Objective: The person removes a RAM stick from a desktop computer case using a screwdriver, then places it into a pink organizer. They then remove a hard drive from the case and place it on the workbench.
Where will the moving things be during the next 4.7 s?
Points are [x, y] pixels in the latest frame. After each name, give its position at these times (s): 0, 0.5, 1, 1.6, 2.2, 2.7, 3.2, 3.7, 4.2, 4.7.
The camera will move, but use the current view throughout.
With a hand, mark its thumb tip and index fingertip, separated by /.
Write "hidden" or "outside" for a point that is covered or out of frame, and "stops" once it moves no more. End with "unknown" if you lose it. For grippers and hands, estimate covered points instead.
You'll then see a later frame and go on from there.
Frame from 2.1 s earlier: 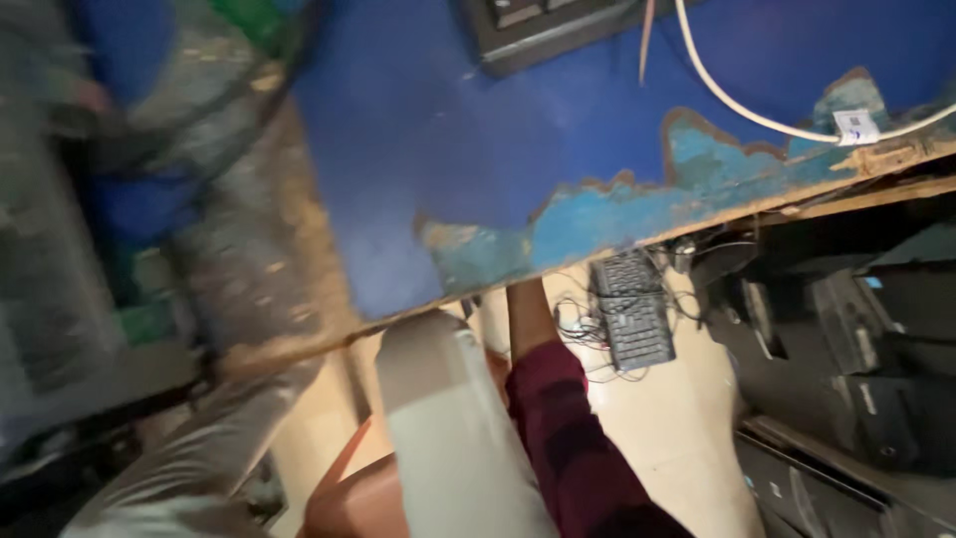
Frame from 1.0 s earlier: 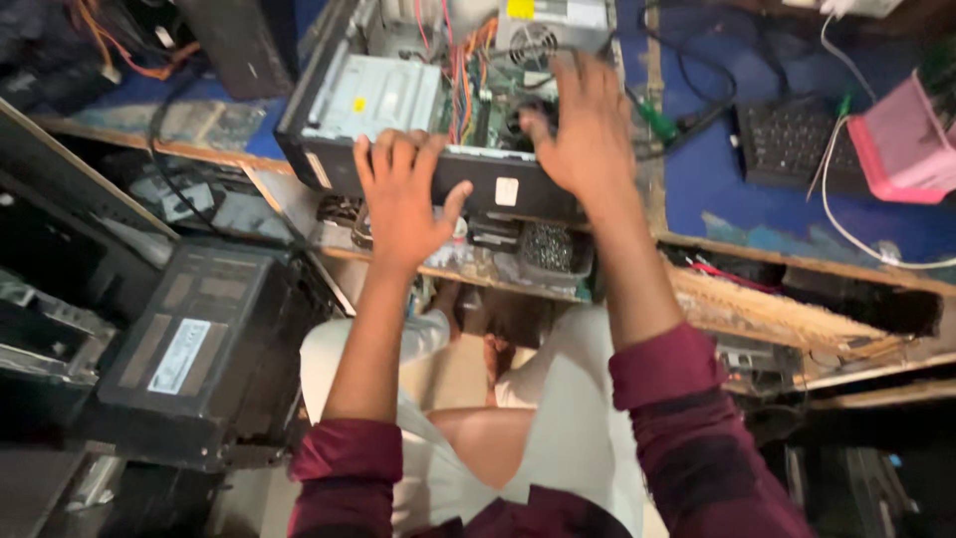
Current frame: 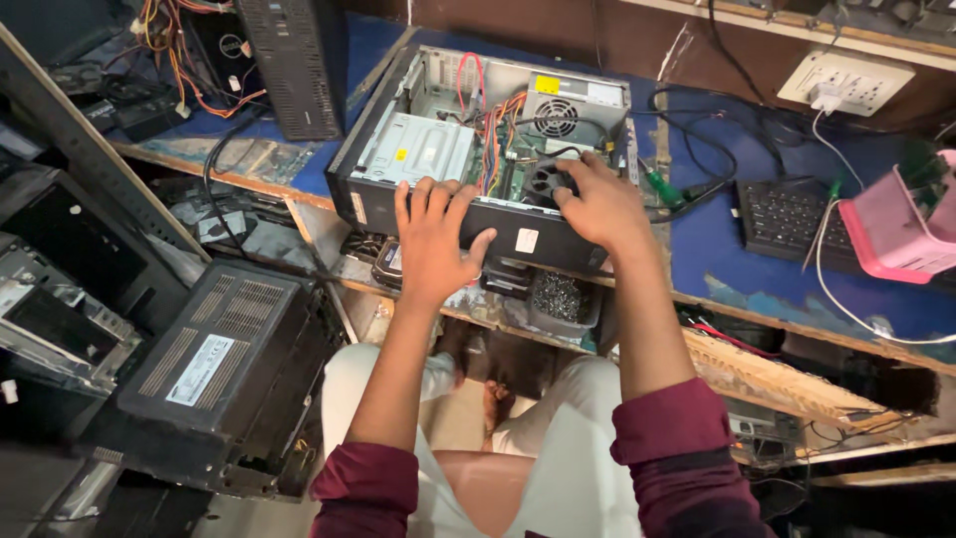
open desktop computer case: [490, 152] [494, 156] [494, 168] [462, 169] [515, 156] [515, 159] [521, 148] [529, 181] [524, 175] [509, 159]
black computer front bezel: [363, 127] [367, 139] [371, 179] [341, 191] [441, 219] [480, 239] [495, 235] [465, 258] [473, 252] [473, 261]
left hand: [492, 235]/[473, 188] [495, 233]/[480, 184] [574, 257]/[539, 204] [397, 200]/[393, 178] [494, 200]/[495, 202] [569, 242]/[550, 211] [445, 181]/[440, 171] [409, 166]/[417, 167] [406, 158]/[413, 159] [399, 156]/[412, 154]
right hand: [562, 194]/[566, 165] [539, 194]/[558, 180] [624, 150]/[632, 163] [555, 223]/[630, 194] [613, 201]/[675, 160] [613, 208]/[626, 194] [604, 225]/[610, 225] [528, 291]/[566, 266] [708, 123]/[699, 137] [663, 123]/[657, 120]

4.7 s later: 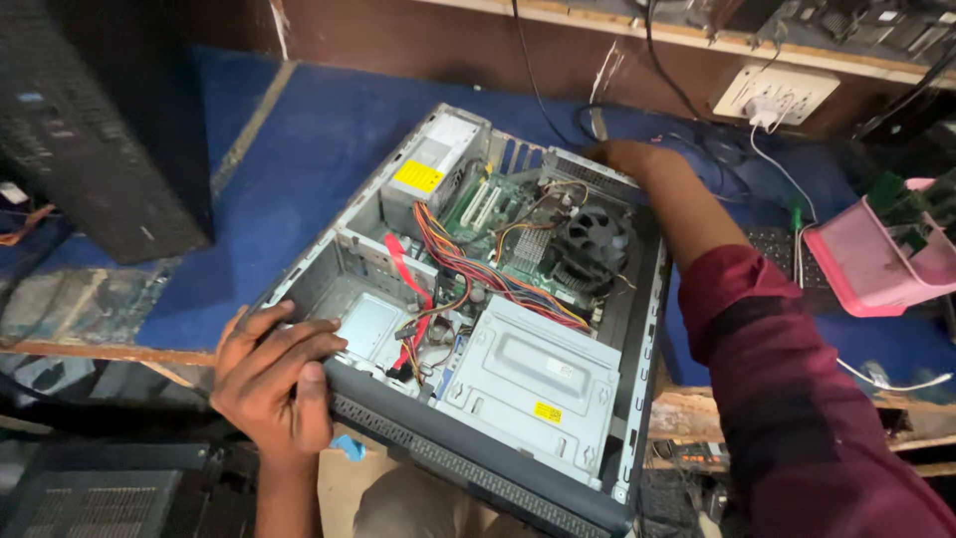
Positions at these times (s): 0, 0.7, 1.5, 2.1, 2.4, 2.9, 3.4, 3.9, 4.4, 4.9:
open desktop computer case: [478, 306] [488, 326] [559, 319] [563, 309] [549, 309] [546, 297] stops
green-handled screwdriver: hidden [713, 95] [741, 297] [730, 287] [735, 276] [675, 209] [650, 208] [665, 202] [653, 204] [649, 206]
black computer front bezel: [456, 466] [452, 468] [561, 480] [569, 460] [564, 462] [552, 445] [542, 437] stops
left hand: [316, 355]/[334, 332] [312, 373]/[332, 363] [466, 405]/[464, 391] [577, 421]/[574, 381] [574, 403]/[560, 391] [570, 403]/[559, 396] [692, 463]/[690, 416] [684, 409]/[702, 386] [698, 418]/[714, 389] [714, 420]/[713, 397]
right hand: [606, 163]/[596, 158] [687, 140]/[690, 156] [715, 363]/[734, 358] [710, 347]/[723, 346] [716, 329]/[697, 342] [668, 262]/[675, 255] [646, 257]/[652, 232] [654, 254]/[658, 226] [643, 256]/[642, 242] [635, 253]/[633, 243]

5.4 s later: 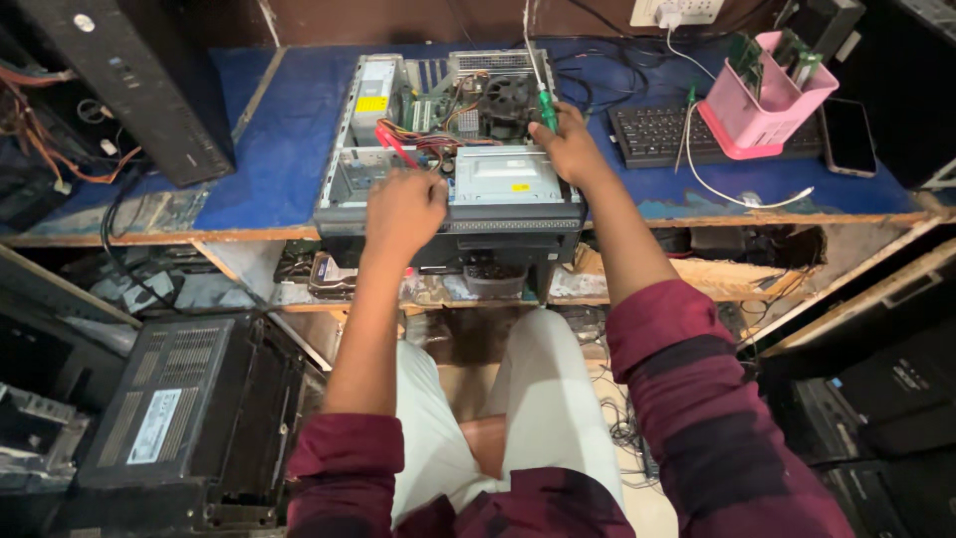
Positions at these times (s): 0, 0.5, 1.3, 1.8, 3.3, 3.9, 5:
black computer front bezel: [448, 235] [448, 235] [448, 235] [448, 235] [448, 237] [447, 239] [453, 276]
left hand: [440, 186]/[435, 190] [444, 189]/[440, 190] [340, 188]/[332, 188] [328, 182]/[329, 193] [438, 249]/[449, 209] [494, 254]/[510, 201] [506, 309]/[518, 287]
right hand: [535, 129]/[541, 127] [535, 129]/[540, 125] [534, 126]/[538, 121] [535, 129]/[542, 121] [540, 123]/[550, 109] stops

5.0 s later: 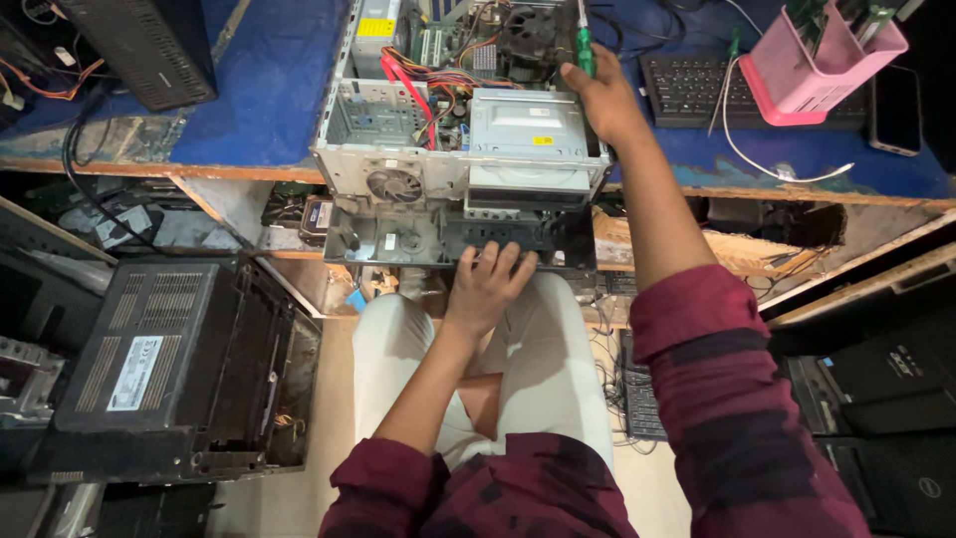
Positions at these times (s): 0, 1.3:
left hand: [515, 274]/[529, 252] [482, 293]/[482, 293]

